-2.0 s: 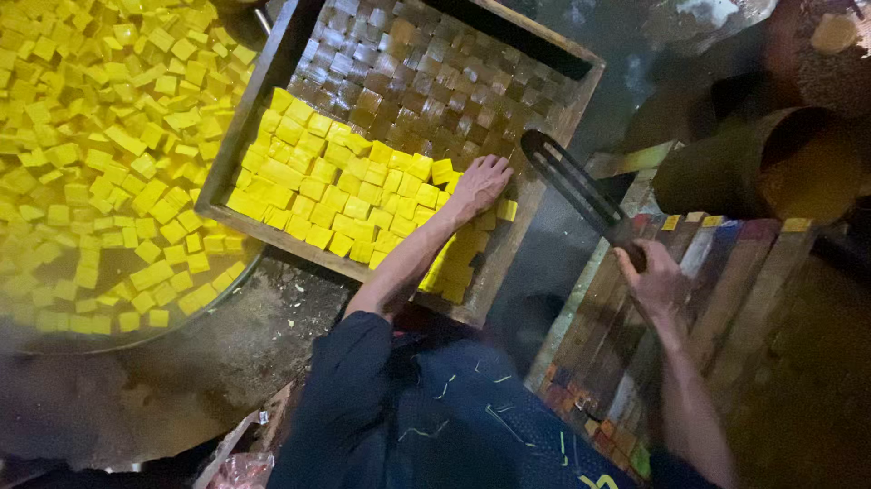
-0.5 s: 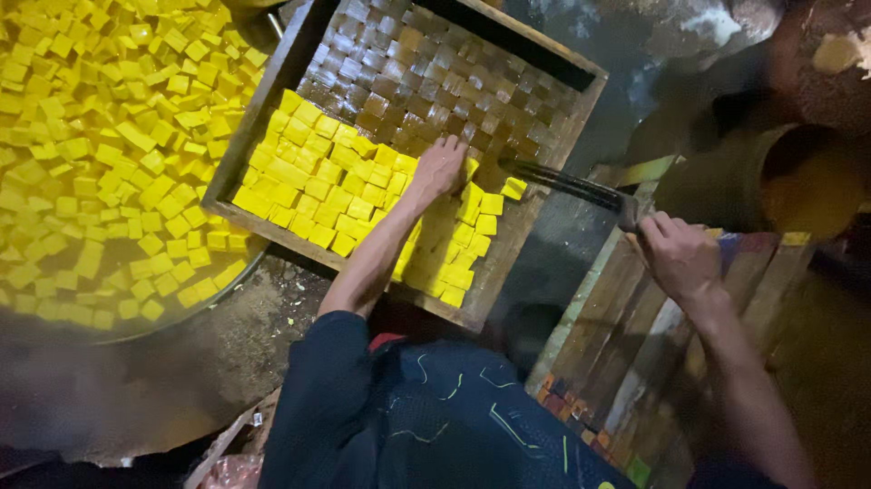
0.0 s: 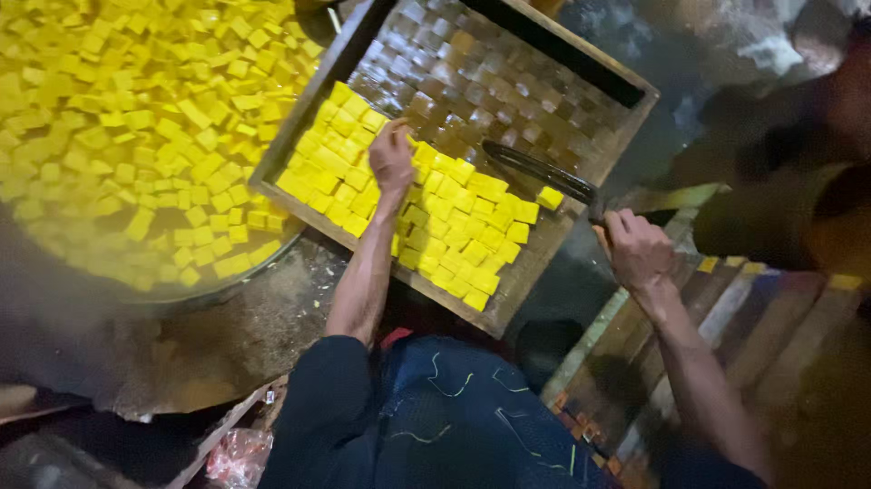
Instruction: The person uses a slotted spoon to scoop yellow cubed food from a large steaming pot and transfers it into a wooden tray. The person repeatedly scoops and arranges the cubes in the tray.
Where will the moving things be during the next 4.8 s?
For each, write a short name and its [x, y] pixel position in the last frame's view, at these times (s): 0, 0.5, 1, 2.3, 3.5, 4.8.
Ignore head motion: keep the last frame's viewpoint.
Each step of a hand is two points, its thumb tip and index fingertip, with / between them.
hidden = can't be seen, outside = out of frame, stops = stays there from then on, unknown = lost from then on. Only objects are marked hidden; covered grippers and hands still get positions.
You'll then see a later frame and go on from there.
long dark slotted spoon: [551, 175] [477, 132] [415, 115] [138, 199] [388, 119] [279, 106]
left hand: [401, 126]/[402, 123] [427, 145]/[428, 132] [201, 239]/[211, 236] [162, 280]/[144, 279] [189, 237]/[171, 228] [196, 243]/[171, 230]
right hand: [591, 227]/[606, 218] [519, 187]/[534, 180] [456, 178]/[470, 170] [163, 202]/[175, 190] [419, 165]/[440, 157] [337, 175]/[340, 165]

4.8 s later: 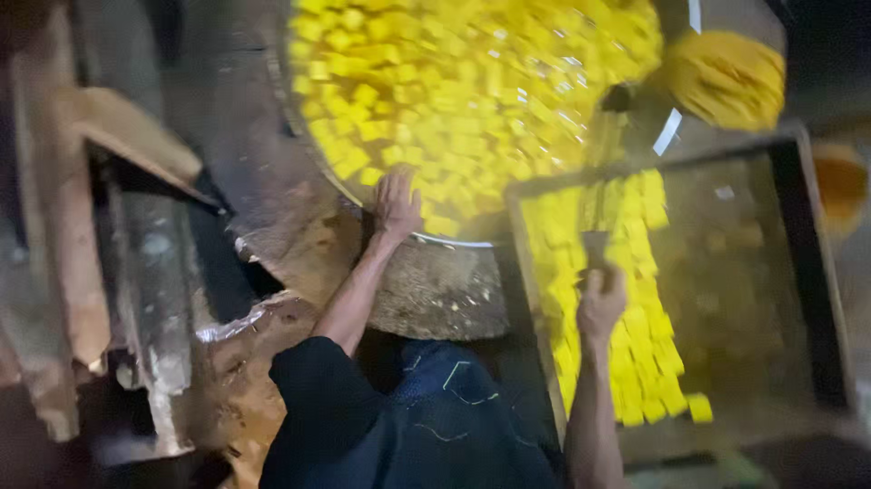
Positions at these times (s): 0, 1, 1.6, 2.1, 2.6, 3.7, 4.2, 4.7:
long dark slotted spoon: [603, 183] [397, 155] [396, 107] [601, 222] [679, 300] [418, 175] [393, 152] [389, 130]
row of yellow tofu cubes: hidden [388, 138] [394, 83] [599, 190] [658, 267] hidden hidden hidden
left hand: [418, 194]/[412, 168] [370, 194]/[362, 174] [374, 205]/[369, 186] [493, 244]/[496, 220] [553, 278]/[556, 247] [402, 205]/[388, 181] [385, 196]/[377, 176] [385, 195]/[377, 180]
right hand: [593, 271]/[595, 261] [419, 195]/[427, 195] [413, 160]/[416, 166] [606, 299]/[613, 297] [666, 366]/[683, 370] [447, 212]/[463, 219] [407, 178]/[423, 180] [424, 180]/[433, 187]

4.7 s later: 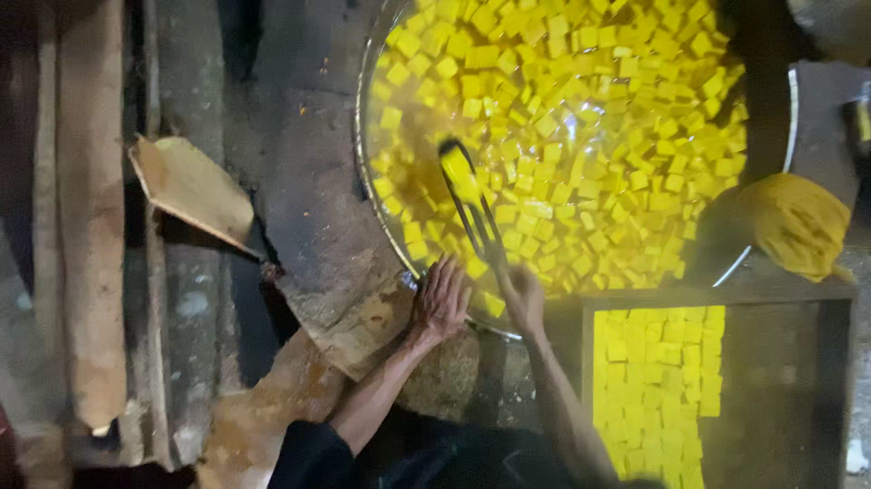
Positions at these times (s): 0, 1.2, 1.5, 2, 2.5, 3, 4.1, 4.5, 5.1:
long dark slotted spoon: [472, 206] [715, 435] outside outside outside [505, 304] outside outside outside
row of yellow tofu cubes: [461, 175] [729, 418] outside outside hidden hidden hidden hidden hidden
row of yellow tofu cubes: hidden hidden hidden hidden hidden hidden [717, 451] outside hidden
left hand: [465, 290]/[458, 268] [621, 411]/[633, 387] [622, 420]/[632, 391] [625, 426]/[635, 399] [604, 413]/[608, 387] [453, 315]/[441, 287] [550, 366]/[551, 336] [627, 460]/[643, 433] outside
right hand: [500, 272]/[504, 276] outside outside outside outside [524, 350]/[537, 352] outside outside outside

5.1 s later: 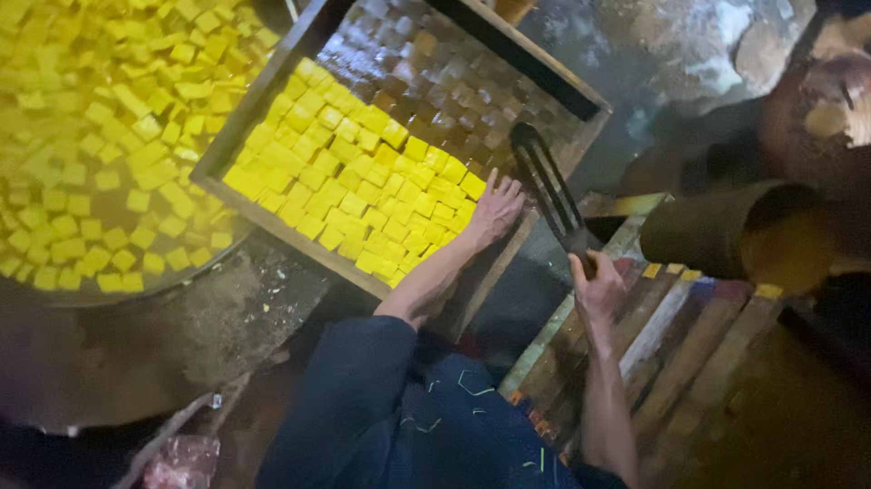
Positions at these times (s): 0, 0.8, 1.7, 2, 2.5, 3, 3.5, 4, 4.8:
long dark slotted spoon: [553, 190] [160, 243] [73, 218] [54, 186] [353, 127] [394, 97] [381, 99] [175, 192] [78, 196]
row of yellow tofu cubes: hidden hidden [74, 202] [47, 162] [340, 100] [354, 94] stops
left hand: [511, 212]/[518, 194] [135, 297]/[102, 293] [132, 297]/[113, 290] [146, 293]/[130, 287] [162, 261]/[137, 251] [285, 119]/[275, 92] [295, 127]/[305, 92] [128, 281]/[103, 268] [114, 284]/[98, 277]
right hand: [573, 259]/[587, 255] [229, 257]/[246, 249] [101, 232]/[123, 231] [123, 219]/[137, 214] [390, 183]/[402, 176] [427, 156]/[442, 148] [419, 160]/[428, 150] [244, 223]/[252, 221] [124, 223]/[140, 223]

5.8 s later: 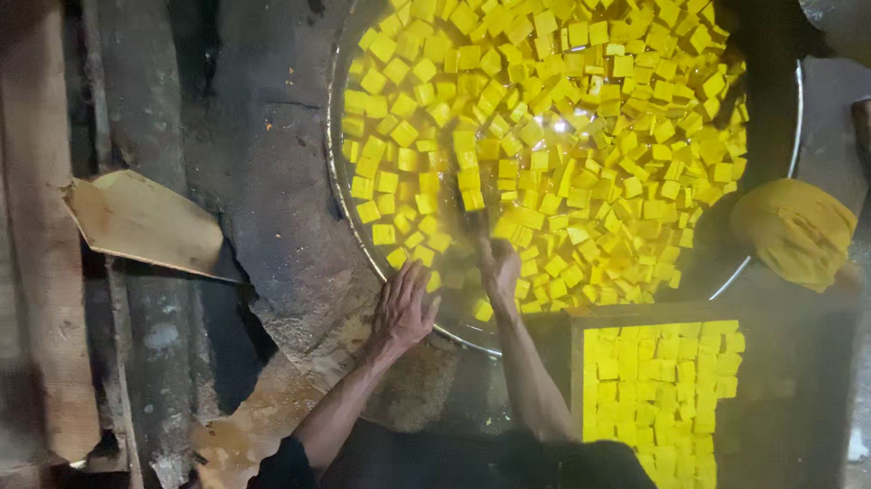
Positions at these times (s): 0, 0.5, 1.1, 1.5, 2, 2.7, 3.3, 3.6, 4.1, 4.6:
long dark slotted spoon: [472, 190] [589, 232] [739, 480] outside [666, 370] [467, 236] [470, 234] [495, 228] [529, 191] outside
row of yellow tofu cubes: [468, 173] [580, 211] [745, 466] [725, 453] hidden hidden hidden hidden hidden hidden
row of yellow tofu cubes: hidden hidden hidden hidden hidden hidden [475, 222] [493, 208] [499, 140] [712, 466]
left hand: [436, 301]/[427, 271] [454, 304]/[442, 277] [613, 436]/[631, 408] [612, 438]/[627, 409] [493, 326]/[484, 301] [440, 305]/[422, 268] [444, 308]/[424, 271] [446, 311]/[425, 273] [450, 297]/[431, 267] [607, 421]/[622, 391]
right hand: [483, 242]/[489, 244] [594, 337]/[596, 330] outside outside [638, 448]/[639, 438] [479, 266]/[489, 265] [494, 296]/[499, 294] [510, 272]/[523, 271] [551, 295]/[553, 285] outside

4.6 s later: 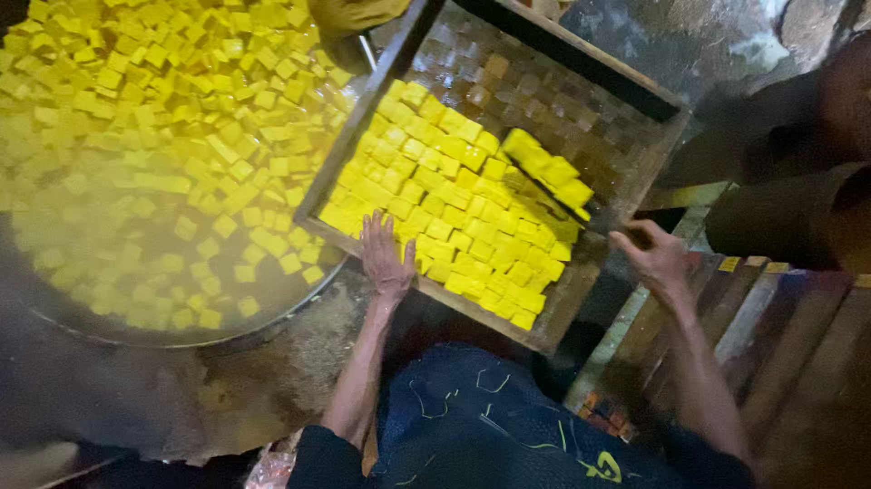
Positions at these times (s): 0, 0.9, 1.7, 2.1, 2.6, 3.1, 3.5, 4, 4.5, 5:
long dark slotted spoon: [561, 187] [661, 198] [401, 146] [259, 262] [221, 265] [153, 241] [244, 246] [178, 235] [153, 231] [243, 265]
row of yellow tofu cubes: hidden hidden hidden hidden hidden [116, 227] [231, 242] [156, 230] [127, 224] [230, 266]
left hand: [411, 244]/[386, 219] [620, 214]/[630, 197] [214, 324]/[201, 331] [242, 328]/[198, 330] [241, 329]/[197, 329] [239, 327]/[200, 326] [240, 328]/[199, 327] [239, 331]/[194, 331] stops
right hand: [614, 238]/[624, 229] [677, 265]/[689, 265] [452, 211]/[455, 213] [309, 267]/[324, 254] [238, 278]/[253, 271] [201, 261]/[211, 249] [285, 265]/[299, 252] [219, 253]/[232, 243] [197, 247]/[213, 238] [288, 277]/[298, 261]

